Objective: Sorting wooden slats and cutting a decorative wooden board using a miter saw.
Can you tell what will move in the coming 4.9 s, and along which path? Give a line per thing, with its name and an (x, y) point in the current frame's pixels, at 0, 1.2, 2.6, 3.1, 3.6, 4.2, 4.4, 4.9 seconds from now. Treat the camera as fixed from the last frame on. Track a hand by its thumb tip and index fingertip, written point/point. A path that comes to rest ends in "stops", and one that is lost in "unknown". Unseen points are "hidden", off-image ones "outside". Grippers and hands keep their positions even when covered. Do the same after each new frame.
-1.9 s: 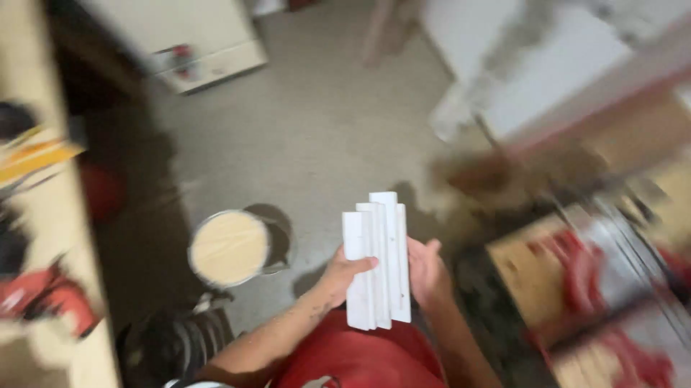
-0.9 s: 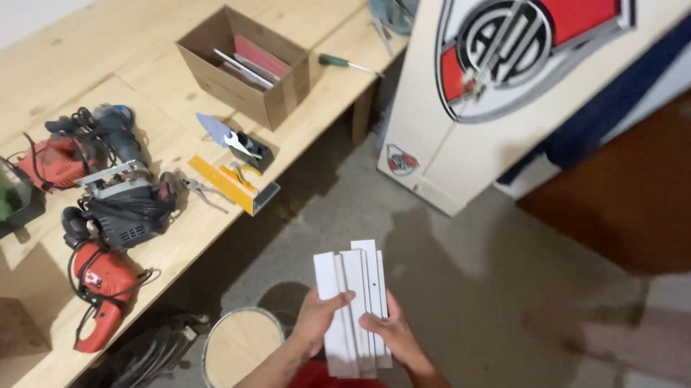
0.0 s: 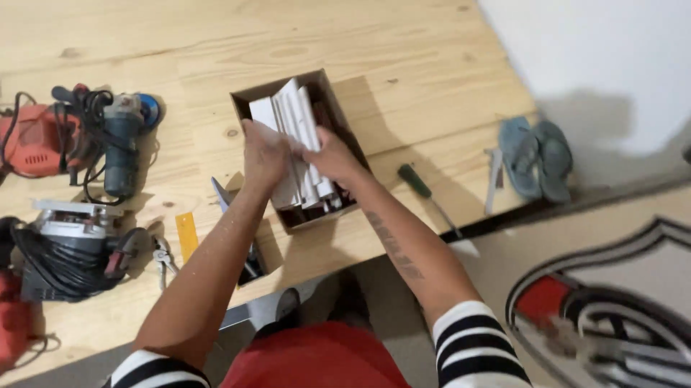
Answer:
bundle of white wooden slats: (294, 145) (307, 157) hidden hidden hidden hidden hidden hidden
left hand: (287, 135)/(248, 119) (342, 225)/(335, 187) outside outside outside unknown
right hand: (294, 149)/(301, 137) (341, 180)/(317, 169) unknown

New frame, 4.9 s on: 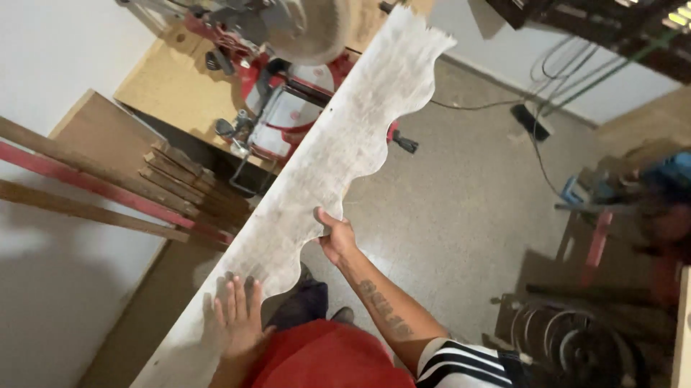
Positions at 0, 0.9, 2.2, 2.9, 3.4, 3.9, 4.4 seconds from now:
white scalloped wooden board: (308, 194) (270, 229) (286, 162) (284, 168) (288, 157) (286, 156) (281, 163)
red and grey miter saw: (286, 65) (286, 65) (286, 65) (286, 65) (286, 65) (296, 53) (305, 41)
left hand: (272, 325)/(256, 283) (267, 221)/(262, 199) (324, 160)/(316, 125) (317, 144)/(315, 119) (313, 147)/(308, 125) (310, 155)/(304, 125) (333, 161)/(298, 133)
right hand: (316, 211)/(316, 204) (318, 155)/(312, 159) (348, 71)/(349, 85) (357, 75)/(362, 91) outside unknown

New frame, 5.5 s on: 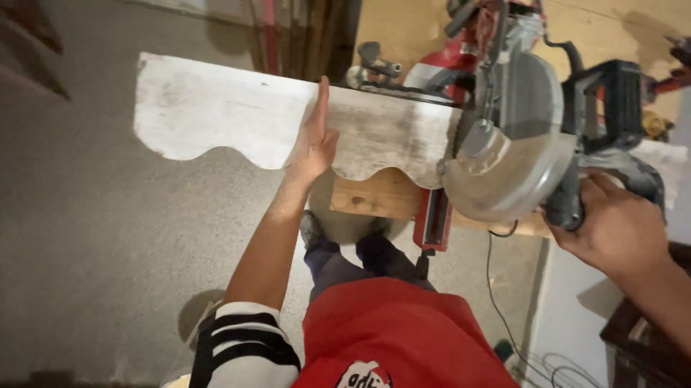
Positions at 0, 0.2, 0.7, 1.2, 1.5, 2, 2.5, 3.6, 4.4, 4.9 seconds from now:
white scalloped wooden board: (389, 135) (390, 135) (391, 132) (386, 131) (381, 134) (393, 131) (445, 128) (441, 125) (367, 140) (368, 139)
red and grey miter saw: (518, 129) (516, 134) (521, 121) (515, 124) (526, 144) (515, 187) (521, 167) (549, 191) (502, 213) (494, 205)
left hand: (328, 130)/(320, 79) (329, 126)/(320, 80) (329, 125)/(316, 79) (376, 187)/(400, 153) (383, 165)/(405, 146) (386, 160)/(412, 148) (368, 164)/(396, 143) (409, 142)/(432, 126) (370, 165)/(387, 143) (368, 168)/(387, 145)
right hand: (546, 218)/(578, 195) (544, 219)/(571, 193) (542, 215)/(574, 188) (541, 209)/(572, 179) (553, 234)/(582, 216) (532, 285)/(568, 267) (559, 264)/(557, 248) (532, 288)/(582, 265) (499, 306)/(551, 306) (484, 291)/(525, 282)

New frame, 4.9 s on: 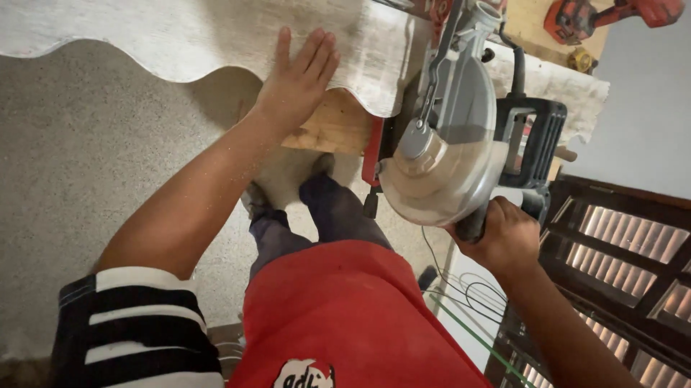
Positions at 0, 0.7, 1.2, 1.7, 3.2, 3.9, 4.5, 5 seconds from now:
white scalloped wooden board: (313, 43) (298, 33) (279, 27) (237, 41) (508, 114) (519, 115) (436, 114) (386, 63)
red and grey miter saw: (459, 129) (472, 69) (498, 31) outside stops
white scalloped board piece: hidden hidden hidden (500, 80) (500, 80) (519, 72) (415, 121) (373, 79)
left hand: (313, 86)/(337, 52) (310, 96)/(339, 52) (318, 90)/(339, 59) (299, 93)/(328, 73) (522, 150)/(544, 130) (436, 92)/(410, 75) (290, 89)/(271, 104) (223, 16)/(207, 17)
right hand: (443, 223)/(486, 211) (452, 161)/(495, 142) (501, 128)/(551, 88) (628, 111)/outside (585, 149)/(584, 141) (593, 129)/(584, 126) (568, 118)/(543, 107) (521, 83)/(528, 69)

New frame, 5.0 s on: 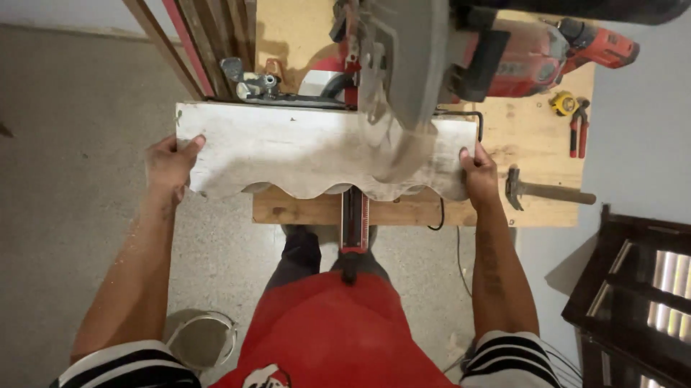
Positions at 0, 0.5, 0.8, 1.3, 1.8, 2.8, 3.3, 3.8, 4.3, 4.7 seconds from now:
white scalloped wooden board: (326, 151) (337, 153) (343, 145) (350, 140) (347, 147) (327, 152) (324, 151) (321, 155) (306, 156) (304, 151)
red and grey miter saw: (416, 75) (416, 75) (416, 75) (416, 75) (416, 75) (416, 75) (407, 100) (399, 122) (404, 193) (410, 206)
white scalloped board piece: (326, 162) (335, 162) (337, 155) (343, 151) (343, 158) hidden hidden hidden hidden hidden
left hand: (196, 143)/(189, 143) (212, 143)/(204, 144) (214, 140)/(204, 143) (215, 137)/(212, 151) (218, 162)/(218, 168) (276, 204)/(284, 155) (277, 183)/(291, 152) (283, 179)/(290, 152) (279, 165)/(281, 149) (274, 165)/(283, 149)
right hand: (460, 146)/(467, 132) (475, 145)/(478, 141) (485, 159)/(489, 144) (491, 157)/(484, 174) (475, 182)/(461, 185) (609, 143)/(657, 122) unknown

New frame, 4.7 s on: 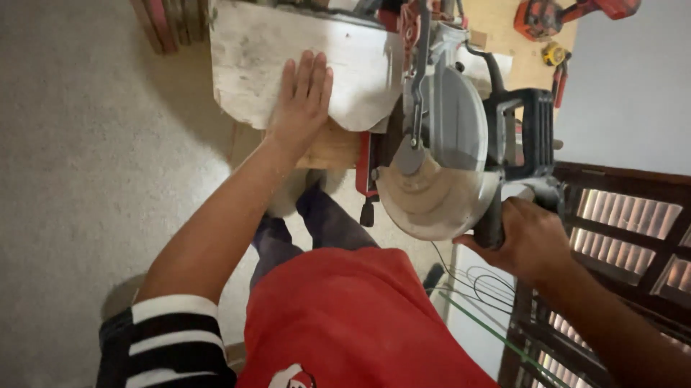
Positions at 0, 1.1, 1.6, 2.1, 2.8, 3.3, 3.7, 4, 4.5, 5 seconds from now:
white scalloped wooden board: (351, 73) (345, 73) (343, 73) (344, 69) (340, 69) (351, 76) (347, 82) (311, 110) (392, 185) (480, 114)
red and grey miter saw: (453, 140) (438, 143) (462, 95) (437, 125) (445, 82) (456, 63) (475, 36) (499, 2) stops
left hand: (308, 90)/(329, 68) (313, 89)/(331, 65) (315, 93)/(330, 67) (313, 94)/(331, 66) (316, 91)/(329, 65) (316, 89)/(332, 70) (317, 101)/(328, 73) (322, 149)/(326, 114) (407, 229)/(407, 200) (478, 147)/(491, 121)
right hand: (458, 243)/(495, 218) (439, 227)/(474, 231) (464, 172)/(499, 158) (436, 207)/(470, 203) (439, 161)/(475, 156) (456, 134)/(511, 139) unknown

